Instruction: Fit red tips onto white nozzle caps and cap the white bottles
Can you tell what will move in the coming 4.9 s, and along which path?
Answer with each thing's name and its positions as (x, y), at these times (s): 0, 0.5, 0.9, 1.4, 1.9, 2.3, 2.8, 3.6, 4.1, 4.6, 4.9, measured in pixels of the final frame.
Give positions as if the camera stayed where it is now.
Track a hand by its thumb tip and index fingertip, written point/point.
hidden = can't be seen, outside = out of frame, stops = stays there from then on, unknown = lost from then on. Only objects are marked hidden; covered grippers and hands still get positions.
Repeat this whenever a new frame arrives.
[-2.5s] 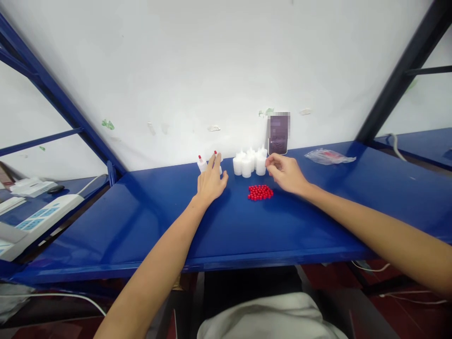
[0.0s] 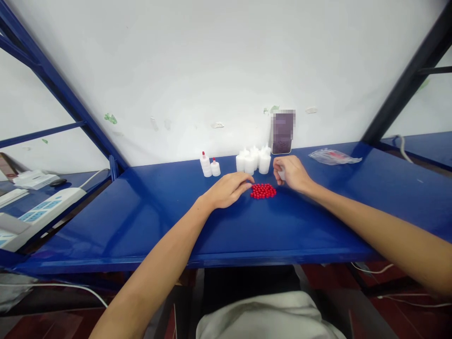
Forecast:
white nozzle cap with red tip: hidden hidden (272, 176) (266, 178) (263, 178) (263, 177) (264, 170) (218, 157) (238, 158) stops
white nozzle cap with red tip: hidden hidden hidden hidden hidden hidden (267, 181) (266, 167) (265, 168) (275, 179) (253, 169)
left hand: (250, 183)/(255, 184) (251, 189)/(259, 187) (253, 190)/(256, 191) (260, 175)/(263, 172) (260, 180)/(265, 178) (266, 181)/(267, 177) (265, 176)/(263, 174) (211, 157)/(214, 157) (217, 153)/(218, 153) (270, 176)/(270, 169) (264, 170)/(262, 163)
right hand: (277, 163)/(282, 172) (270, 161)/(274, 173) (267, 164)/(271, 178) (264, 173)/(267, 185) (259, 176)/(265, 188) (259, 176)/(271, 186) (259, 172)/(258, 170) (259, 171)/(258, 173) (259, 171)/(259, 173) (266, 170)/(261, 164) (272, 170)/(267, 165)

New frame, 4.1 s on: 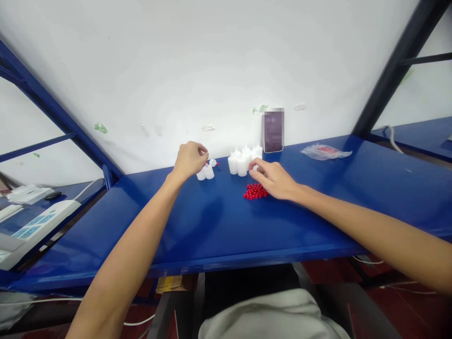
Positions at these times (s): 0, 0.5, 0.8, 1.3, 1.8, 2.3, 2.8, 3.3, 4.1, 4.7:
white nozzle cap with red tip: (213, 163) (213, 163) (213, 163) (213, 163) hidden hidden hidden hidden (202, 156) (203, 160)
white nozzle cap with red tip: (256, 169) (265, 179) (243, 170) (223, 152) (214, 145) (203, 138) (197, 154) (199, 160) hidden hidden
left hand: (208, 156)/(210, 156) (261, 176)/(260, 170) (254, 171)/(252, 164) (221, 153)/(225, 151) (218, 170)/(219, 168) (210, 139)/(208, 138) (208, 151)/(206, 155) (210, 160)/(207, 162) (189, 162)/(192, 166) (192, 160)/(189, 153)
right hand: (250, 172)/(251, 174) (256, 171)/(252, 165) (262, 171)/(257, 165) (268, 163)/(263, 162) (266, 166)/(270, 152) (266, 164)/(271, 157) (269, 162)/(279, 147) (268, 161)/(267, 157) (207, 151)/(200, 149) (206, 147)/(204, 145)

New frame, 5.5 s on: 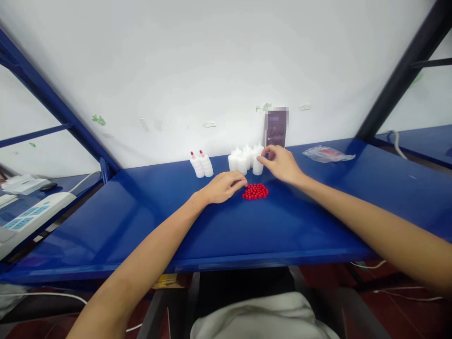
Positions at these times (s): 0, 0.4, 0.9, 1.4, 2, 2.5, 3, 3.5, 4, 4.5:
stack of white nozzle caps: (258, 165) (260, 166) (272, 167) (271, 167) (261, 177) (268, 170) (270, 169) (261, 183) hidden hidden
white nozzle cap with red tip: hidden hidden hidden hidden (253, 178) (237, 171) (201, 187) stops
white nozzle cap with red tip: hidden hidden hidden hidden hidden hidden hidden (256, 181) (237, 175) (219, 170)
left hand: (246, 182)/(246, 187) (244, 186)/(254, 188) (247, 189)/(251, 190) (245, 187)/(249, 188) (256, 177)/(260, 176) (235, 170)/(236, 169) (201, 178)/(203, 176) (256, 180)/(255, 172) (251, 188)/(261, 183) (216, 165)/(222, 160)
right hand: (260, 158)/(263, 158) (258, 161)/(260, 157) (266, 158)/(264, 156) (266, 162)/(269, 171) (253, 174)/(264, 185) (263, 162)/(256, 166) (265, 162)/(265, 171) (253, 173)/(261, 189) (246, 184)/(257, 195) (260, 166)/(261, 178)

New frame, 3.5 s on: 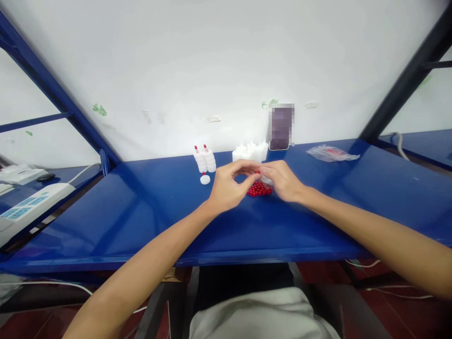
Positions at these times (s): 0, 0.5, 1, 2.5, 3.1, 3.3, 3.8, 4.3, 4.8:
white nozzle cap with red tip: (263, 175) (243, 169) (225, 164) (205, 175) stops
left hand: (262, 175)/(262, 167) (256, 183)/(266, 179) (221, 159)/(228, 154) (260, 197)/(248, 194) (261, 186)/(253, 185) (262, 188)/(257, 185) (262, 186)/(258, 188) (201, 159)/(190, 170) (206, 153)/(196, 163)
right hand: (259, 168)/(265, 185) (251, 179)/(261, 191) (265, 162)/(266, 175) (262, 160)/(269, 177) (258, 177)/(268, 188) (253, 187)/(261, 195) (257, 183)/(264, 189) (271, 156)/(263, 160) (265, 160)/(263, 170)

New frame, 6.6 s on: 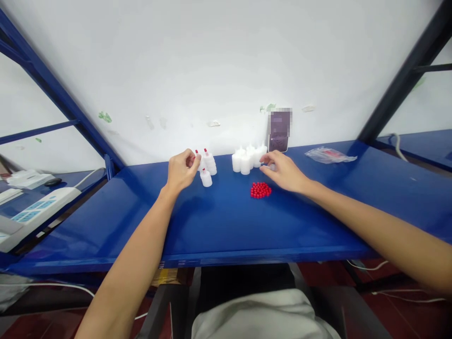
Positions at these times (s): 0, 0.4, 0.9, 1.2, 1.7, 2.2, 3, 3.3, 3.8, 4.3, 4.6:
stack of white nozzle caps: (245, 165) (245, 165) (245, 164) (254, 165) (270, 167) (271, 172) (263, 179) (265, 179) (267, 179) (266, 174) (278, 166)
white nozzle cap with red tip: hidden hidden hidden hidden hidden hidden (260, 177) (261, 179) (260, 178) (249, 164) (195, 156)
left hand: (199, 157)/(192, 165) (204, 164)/(194, 170) (203, 153)/(198, 166) (250, 189)/(245, 193) (252, 198)/(255, 193) (251, 195)/(254, 195) (256, 177)/(256, 176) (255, 179)/(256, 179) (257, 185)/(260, 183) (242, 163)/(242, 161) (191, 153)/(192, 152)
right hand: (262, 167)/(261, 164) (259, 152)/(260, 155) (244, 148)/(245, 152) (255, 150)/(256, 154) (261, 158)/(260, 157) (262, 165)/(264, 166) (256, 179)/(256, 181) (255, 182)/(260, 183) (251, 180)/(262, 190) (260, 166)/(258, 178) (263, 169)/(270, 172)

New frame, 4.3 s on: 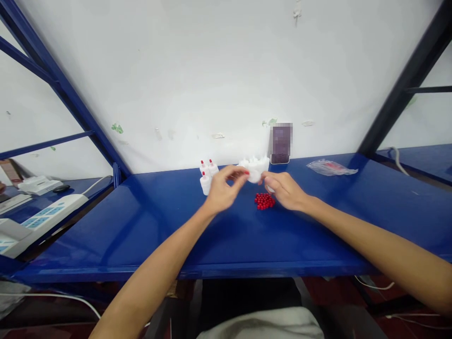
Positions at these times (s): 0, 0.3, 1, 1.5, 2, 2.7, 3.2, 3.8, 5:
stack of white nozzle caps: (270, 186) (282, 178) (275, 182) (267, 192) (268, 190) (273, 184) (276, 180) (273, 182) hidden
white nozzle cap with red tip: (254, 175) (202, 166) (205, 175) stops
white nozzle cap with red tip: hidden hidden hidden (263, 188) (262, 191) (230, 193) (223, 192) stops
left hand: (246, 175)/(246, 173) (198, 163)/(199, 162) (197, 161)/(198, 158) (260, 189)/(261, 182) (258, 196)/(265, 192) (237, 190)/(233, 190) (251, 199)/(254, 199) (254, 201)/(259, 196) (254, 203)/(258, 199)
right hand: (264, 178)/(262, 189) (267, 180)/(274, 183) (266, 170)/(268, 182) (261, 184)/(264, 197) (253, 189)/(263, 199) (264, 175)/(267, 186) (274, 167)/(271, 175) (268, 172)/(267, 181) (264, 178)/(267, 189)

